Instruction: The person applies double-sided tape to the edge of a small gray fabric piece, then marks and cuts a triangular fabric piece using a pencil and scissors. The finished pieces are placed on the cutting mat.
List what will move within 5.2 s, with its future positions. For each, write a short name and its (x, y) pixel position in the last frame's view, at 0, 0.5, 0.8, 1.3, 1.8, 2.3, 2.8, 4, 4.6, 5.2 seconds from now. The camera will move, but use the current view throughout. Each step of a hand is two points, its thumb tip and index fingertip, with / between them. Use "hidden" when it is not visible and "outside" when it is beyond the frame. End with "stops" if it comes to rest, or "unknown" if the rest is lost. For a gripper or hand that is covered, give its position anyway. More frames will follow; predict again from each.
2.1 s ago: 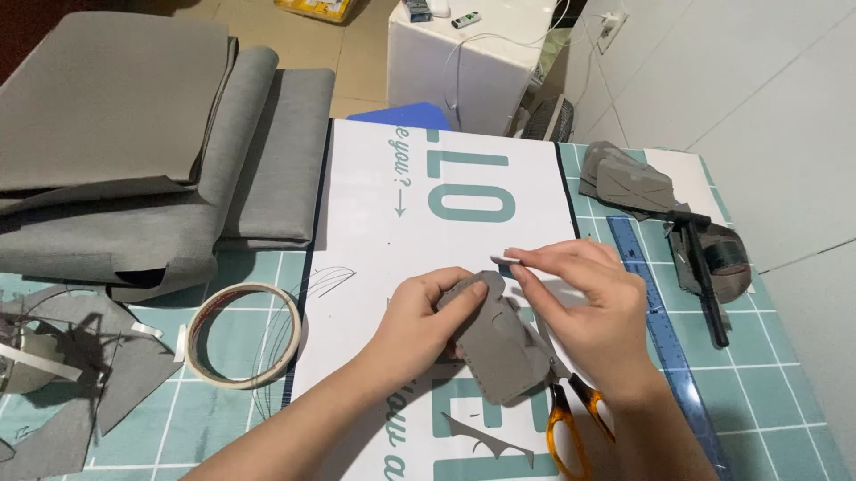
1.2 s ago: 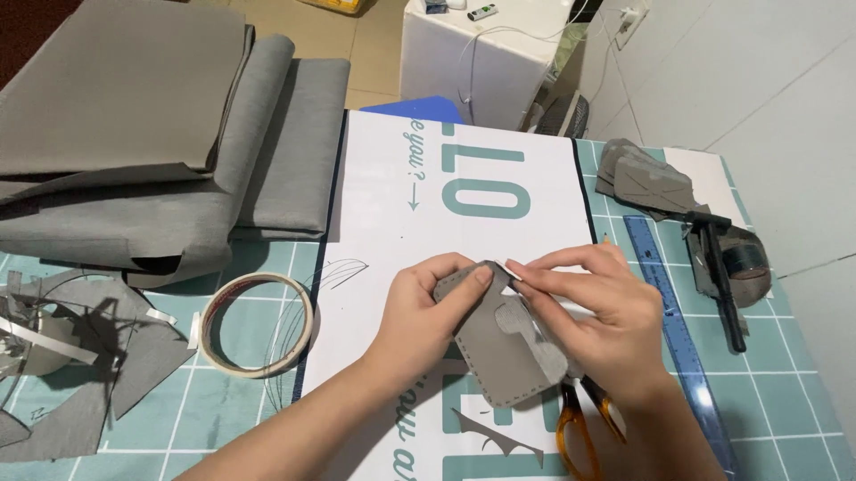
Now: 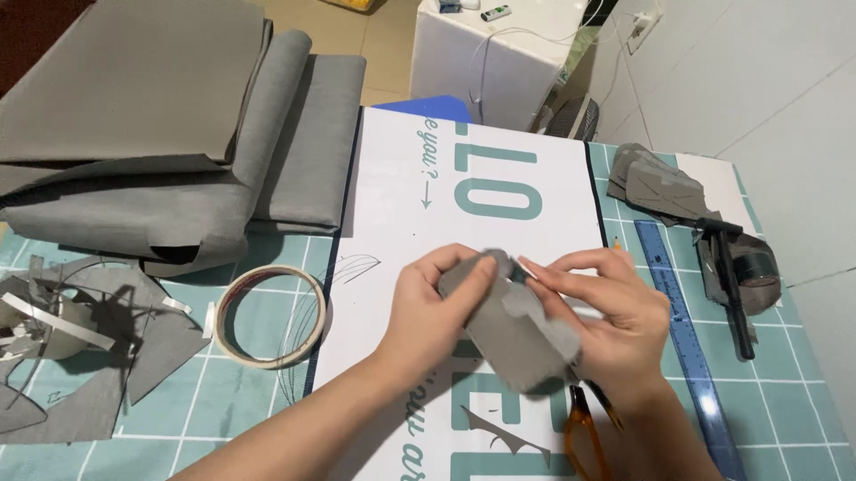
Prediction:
small gray bear-shaped fabric piece: (510, 325) (508, 319) (507, 325) (503, 303) (509, 319) (502, 352) (504, 362) (493, 388) (483, 408) (503, 385)
small folded white and teal strip: (519, 271) (530, 272) (513, 267) (533, 260) (554, 266) (547, 286) (535, 311) (551, 316) (550, 348) (556, 325)
left hand: (491, 259)/(492, 284) (487, 257)/(485, 284) (489, 257)/(486, 283) (477, 244)/(485, 265) (496, 264)/(504, 279) (525, 289)/(523, 303) (529, 297)/(526, 311) (537, 331)/(534, 339) (534, 359)/(537, 363) (537, 324)/(535, 331)
right hand: (531, 282)/(536, 269) (545, 276)/(548, 262) (528, 280)/(530, 264) (546, 268)/(549, 250) (563, 261)/(554, 255) (552, 277)/(550, 268) (536, 300)/(538, 296) (549, 300)/(559, 300) (547, 336)/(555, 335) (558, 316)/(570, 316)

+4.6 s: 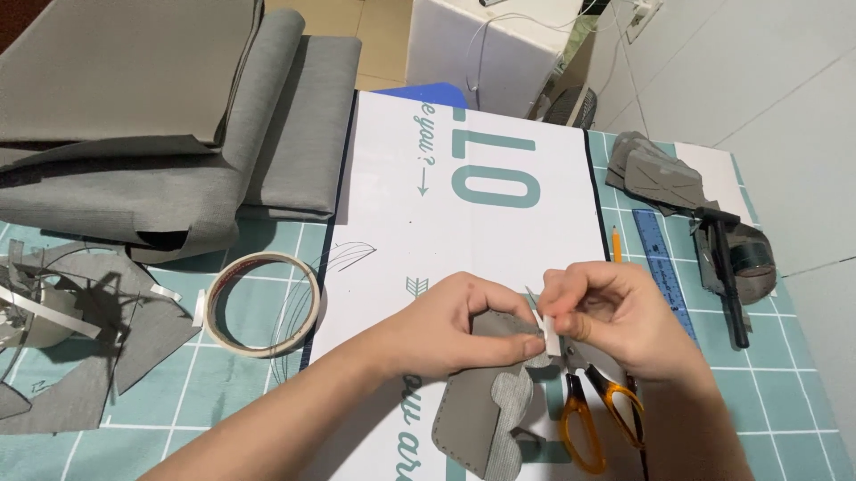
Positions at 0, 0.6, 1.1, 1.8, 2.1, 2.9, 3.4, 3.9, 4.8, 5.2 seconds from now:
small gray bear-shaped fabric piece: (484, 395) (505, 372) (511, 367) (502, 281) (491, 267) (500, 307) (508, 325) (503, 317) (477, 247) (491, 240)
small folded white and teal strip: (551, 335) (558, 312) (604, 241) (548, 306) (536, 290) (535, 309) (557, 322) (546, 350) (538, 305) (526, 286)
left hand: (537, 345)/(540, 350) (541, 310)/(538, 317) (539, 305)/(538, 314) (506, 250)/(496, 237) (517, 253)/(500, 240) (516, 262)/(507, 302) (526, 283)/(522, 309) (517, 276)/(515, 301) (449, 226)/(481, 221) (482, 217)/(513, 220)
right hand: (549, 323)/(556, 322) (560, 303)/(572, 303) (616, 229)/(618, 227) (553, 302)/(541, 302) (541, 282)/(531, 276) (530, 299)/(532, 289) (548, 308)/(537, 313) (541, 338)/(545, 331) (543, 295)/(544, 290) (539, 280)/(537, 269)

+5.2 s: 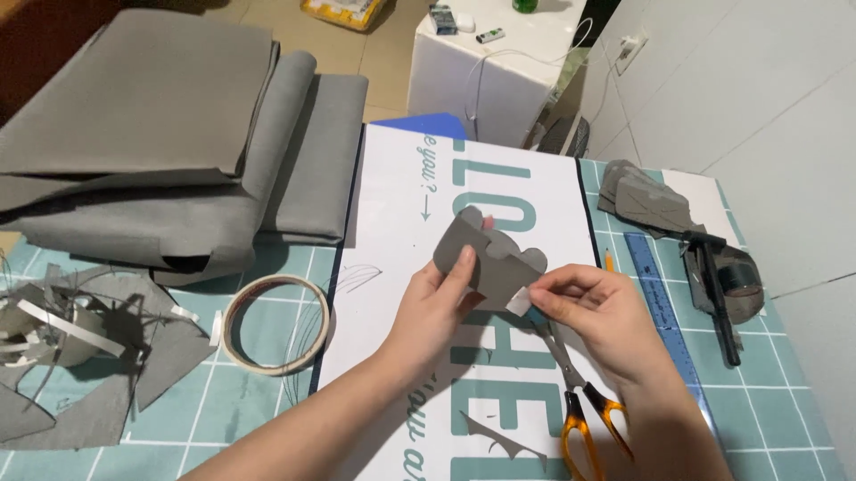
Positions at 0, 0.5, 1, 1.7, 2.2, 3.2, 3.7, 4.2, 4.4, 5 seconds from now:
small gray bear-shaped fabric piece: (488, 262) (504, 273) (490, 350) (497, 338) (498, 343) (493, 340) (491, 343) (478, 329) (478, 331) (491, 341)
small folded white and teal strip: (523, 305) (551, 282) (535, 334) (554, 330) (553, 317) (551, 327) (539, 318) (517, 277) (510, 277) (509, 285)
left hand: (480, 241)/(509, 243) (473, 273)/(489, 266) (520, 321)/(512, 303) (533, 309)/(528, 300) (532, 316)/(528, 304) (518, 307)/(511, 295) (529, 310)/(525, 302) (511, 285)/(505, 290) (514, 285)/(509, 292) (521, 296)/(514, 304)
right hand: (535, 299)/(533, 289) (557, 276)/(555, 267) (537, 329)/(535, 317) (545, 313)/(535, 318) (547, 306)/(538, 314) (544, 310)/(541, 315) (538, 304)/(527, 294) (526, 289)/(528, 275) (528, 287)/(519, 273) (543, 295)/(523, 286)

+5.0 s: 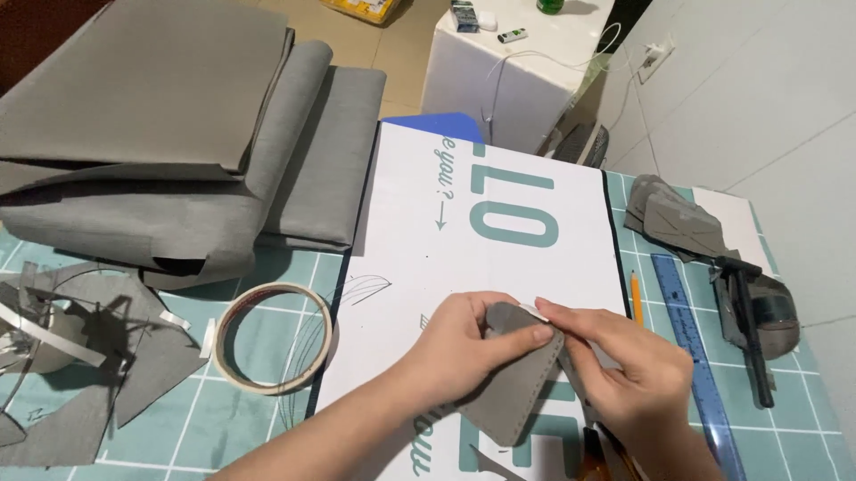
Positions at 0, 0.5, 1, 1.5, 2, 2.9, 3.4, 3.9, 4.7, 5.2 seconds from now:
small gray bear-shaped fabric piece: (510, 374) (507, 364) (498, 361) (499, 355) (515, 365) (513, 362) (517, 363) (504, 372) (504, 355) (496, 338)
small folded white and teal strip: (534, 313) (551, 318) (549, 317) (600, 298) (547, 305) (544, 312) (546, 312) (547, 320) (549, 312) (557, 324)
left hand: (547, 327)/(537, 333) (543, 318)/(537, 327) (538, 317)/(531, 324) (532, 306)/(523, 317) (541, 314)/(537, 317) (531, 298)/(523, 311) (532, 297)/(518, 315) (544, 323)/(541, 324) (531, 301)/(525, 306) (525, 293)/(519, 288)
right hand: (571, 327)/(550, 315) (570, 327)/(564, 315) (574, 328)/(561, 319) (610, 315)/(625, 296) (564, 324)/(572, 310) (563, 334)/(554, 321) (564, 336)/(556, 310) (582, 332)/(563, 317) (560, 331)/(561, 317) (567, 328)/(563, 307)

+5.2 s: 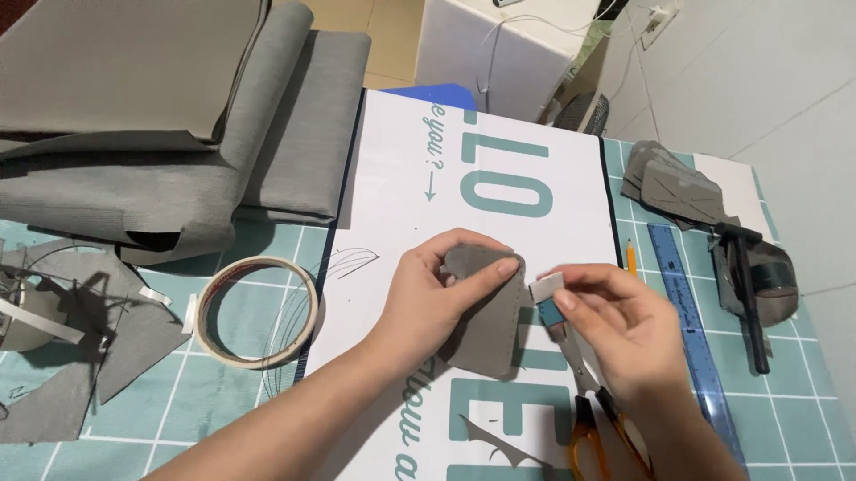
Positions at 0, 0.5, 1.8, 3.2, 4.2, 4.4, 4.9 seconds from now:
small gray bear-shaped fabric piece: (484, 313) (524, 265) (528, 270) (524, 278) (524, 280) (522, 279) (571, 335)
small folded white and teal strip: (547, 297) (580, 259) (749, 216) (762, 224) stops
left hand: (514, 264)/(508, 260) (481, 225)/(520, 254) (506, 277)/(509, 262) (510, 263)/(503, 246) (504, 280)/(496, 229) (504, 282)/(498, 232) (542, 334)/(540, 321)
right hand: (559, 301)/(555, 280) (595, 267)/(601, 254) (790, 210)/(781, 208) (551, 291)/(537, 274) (573, 300)/(575, 242) (570, 300)/(580, 235) (581, 289)/(592, 232)

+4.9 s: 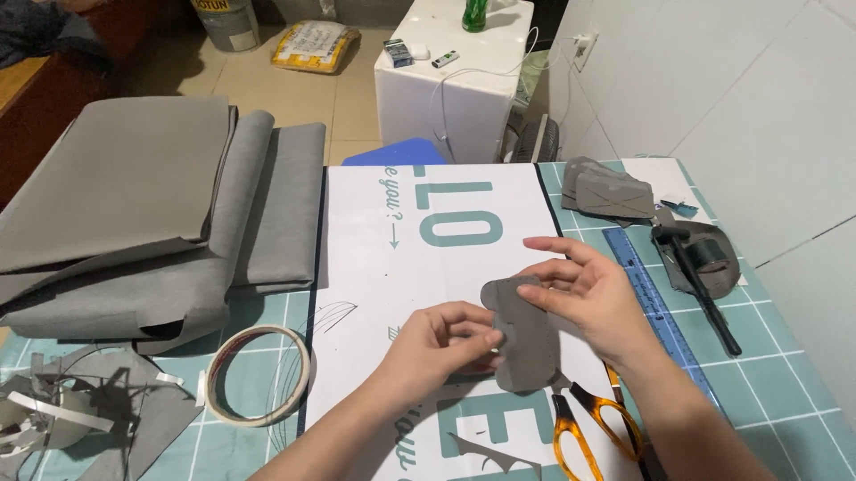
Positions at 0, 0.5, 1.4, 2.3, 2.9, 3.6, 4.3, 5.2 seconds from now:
small gray bear-shaped fabric piece: (523, 334) (499, 316) (486, 307) (481, 310) (493, 302) (508, 298) (510, 299) (466, 314)
left hand: (496, 338)/(497, 328) (482, 313)/(473, 330) (473, 315)/(461, 332) (459, 319)/(443, 335) (461, 289)/(465, 267) (468, 300)/(463, 293) (464, 296)/(463, 286) (421, 298)/(434, 268)
right hand: (521, 294)/(524, 245) (502, 354)/(524, 266) (501, 317)/(501, 300) (499, 325)/(479, 288) (516, 296)/(536, 288) (554, 293)/(557, 285) (559, 299)/(560, 289) (500, 321)/(497, 305)

